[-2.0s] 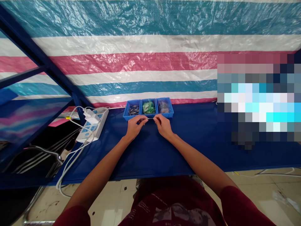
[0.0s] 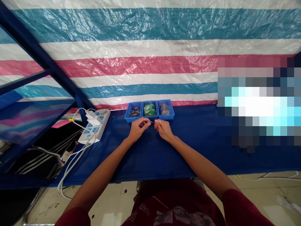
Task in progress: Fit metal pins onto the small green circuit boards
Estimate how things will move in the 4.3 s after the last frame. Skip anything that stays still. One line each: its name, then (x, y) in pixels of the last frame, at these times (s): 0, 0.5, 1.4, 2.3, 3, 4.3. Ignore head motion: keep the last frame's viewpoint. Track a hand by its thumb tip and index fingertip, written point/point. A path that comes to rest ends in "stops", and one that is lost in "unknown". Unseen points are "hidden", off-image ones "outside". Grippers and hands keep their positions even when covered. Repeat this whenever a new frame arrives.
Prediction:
left hand: (150, 123)/(150, 122) (149, 121)/(149, 126) (149, 122)/(150, 122) (148, 120)/(148, 118) (147, 119)/(148, 119) (135, 111)/(137, 111)
right hand: (155, 120)/(156, 129) (153, 122)/(154, 127) (157, 119)/(154, 124) (153, 122)/(152, 123) stops

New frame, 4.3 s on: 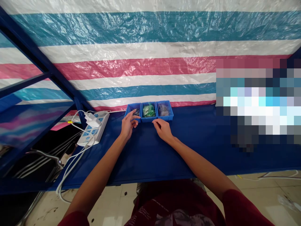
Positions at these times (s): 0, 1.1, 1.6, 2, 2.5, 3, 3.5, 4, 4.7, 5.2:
left hand: (134, 112)/(137, 112) (141, 120)/(142, 114) (142, 122)/(144, 117) (142, 121)/(144, 116) (133, 112)/(134, 108) (138, 112)/(139, 106) (147, 114)/(148, 111) (150, 118)/(153, 107) (150, 118)/(155, 108) (150, 115)/(154, 108)
right hand: (154, 122)/(151, 124) (159, 120)/(157, 116) (156, 123)/(154, 117) (156, 123)/(154, 118) (154, 124)/(150, 120) (153, 124)/(150, 121) (156, 123)/(152, 118) (161, 120)/(157, 118) (159, 124)/(155, 116) (159, 124)/(155, 117)

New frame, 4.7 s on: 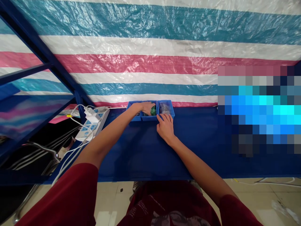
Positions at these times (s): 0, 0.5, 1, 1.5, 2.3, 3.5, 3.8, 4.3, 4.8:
bunch of bagged green circuit boards: (152, 110) (152, 109) (148, 99) (150, 126) (148, 128) (146, 133) stops
left hand: (150, 117)/(156, 107) (151, 114)/(155, 107) (149, 105)/(151, 98) (150, 130)/(152, 121) (154, 133)/(156, 121) (151, 111)/(153, 107) (154, 115)/(156, 110) (156, 114)/(158, 112) (164, 117)/(169, 109)
right hand: (160, 123)/(156, 115) (159, 123)/(155, 116) (160, 122)/(156, 115) (166, 117)/(162, 114) (165, 117)/(160, 115) (165, 117)/(160, 117) (166, 117)/(161, 117) (174, 117)/(173, 112) (172, 119)/(172, 112)

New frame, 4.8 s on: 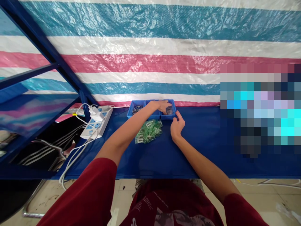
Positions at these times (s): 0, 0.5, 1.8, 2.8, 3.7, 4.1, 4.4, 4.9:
bunch of clear bags of small parts: (168, 110) (170, 110) (157, 124) (160, 126) (160, 126) (160, 126) (160, 126) (156, 126)
small clear plastic bag: hidden hidden hidden hidden hidden (162, 113) (157, 113) (152, 119)
left hand: (166, 116)/(171, 108) (168, 115)/(172, 111) (155, 129)/(156, 118) (155, 116)/(165, 113) (160, 116)/(164, 116) (163, 114)/(163, 116) (158, 111)/(158, 111) (146, 141)/(151, 120)
right hand: (175, 118)/(175, 111) (175, 118)/(175, 111) (174, 118)/(174, 111) (174, 118)/(173, 111) (174, 117)/(173, 111) (174, 116)/(173, 111) (175, 116)/(174, 110) (157, 131)/(159, 120)

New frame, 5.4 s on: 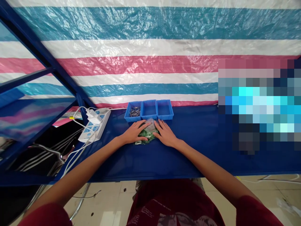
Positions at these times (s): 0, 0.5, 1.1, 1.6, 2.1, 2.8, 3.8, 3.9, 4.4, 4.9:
bunch of bagged green circuit boards: (146, 135) (148, 133) (150, 133) (140, 128) stops
blue plastic bin: (134, 111) (134, 111) (134, 111) (135, 109) (132, 102) (152, 112) stops
pile of metal pins: (135, 112) (135, 112) (135, 112) (135, 110) (133, 102) (151, 114) (151, 119) (154, 123) (161, 134) (163, 136)
left hand: (148, 139)/(150, 123) (151, 134)/(150, 123) (150, 132)/(151, 122) (136, 118)/(137, 116) (137, 111)/(138, 111) (157, 126)/(159, 121) (156, 138)/(164, 129) stops
right hand: (152, 133)/(154, 121) (154, 130)/(153, 121) (157, 127)/(155, 120) (157, 123)/(152, 117) (157, 115)/(154, 113) (159, 114)/(160, 119) (158, 116)/(158, 108) (159, 118)/(158, 108) (159, 120)/(156, 108) (160, 119)/(157, 107)

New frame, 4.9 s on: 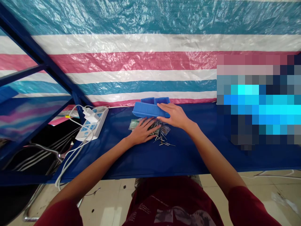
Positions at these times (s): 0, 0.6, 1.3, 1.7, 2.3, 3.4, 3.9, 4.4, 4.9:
bunch of bagged green circuit boards: (136, 126) (136, 126) (136, 126) (136, 126) (136, 126) (145, 131) (147, 130) stops
blue plastic bin: (150, 110) (153, 101) (126, 106) (134, 108) stops
pile of metal pins: (161, 135) (161, 135) (161, 135) (161, 135) (161, 135) (160, 136) (156, 129) stops
left hand: (155, 136)/(161, 126) (155, 137)/(158, 126) (125, 113)/(126, 111) (132, 115)/(133, 115) (144, 116)/(148, 112) (146, 138)/(148, 119) (147, 140)/(146, 121) (147, 135)/(146, 120) (146, 134)/(148, 121)
right hand: (158, 118)/(155, 105) (161, 106)/(164, 98) (163, 110)/(161, 109) (166, 116)/(166, 111) (169, 112)/(169, 112) (157, 148)/(161, 124) (152, 137)/(154, 120) (153, 134)/(154, 119) (153, 133)/(154, 119)

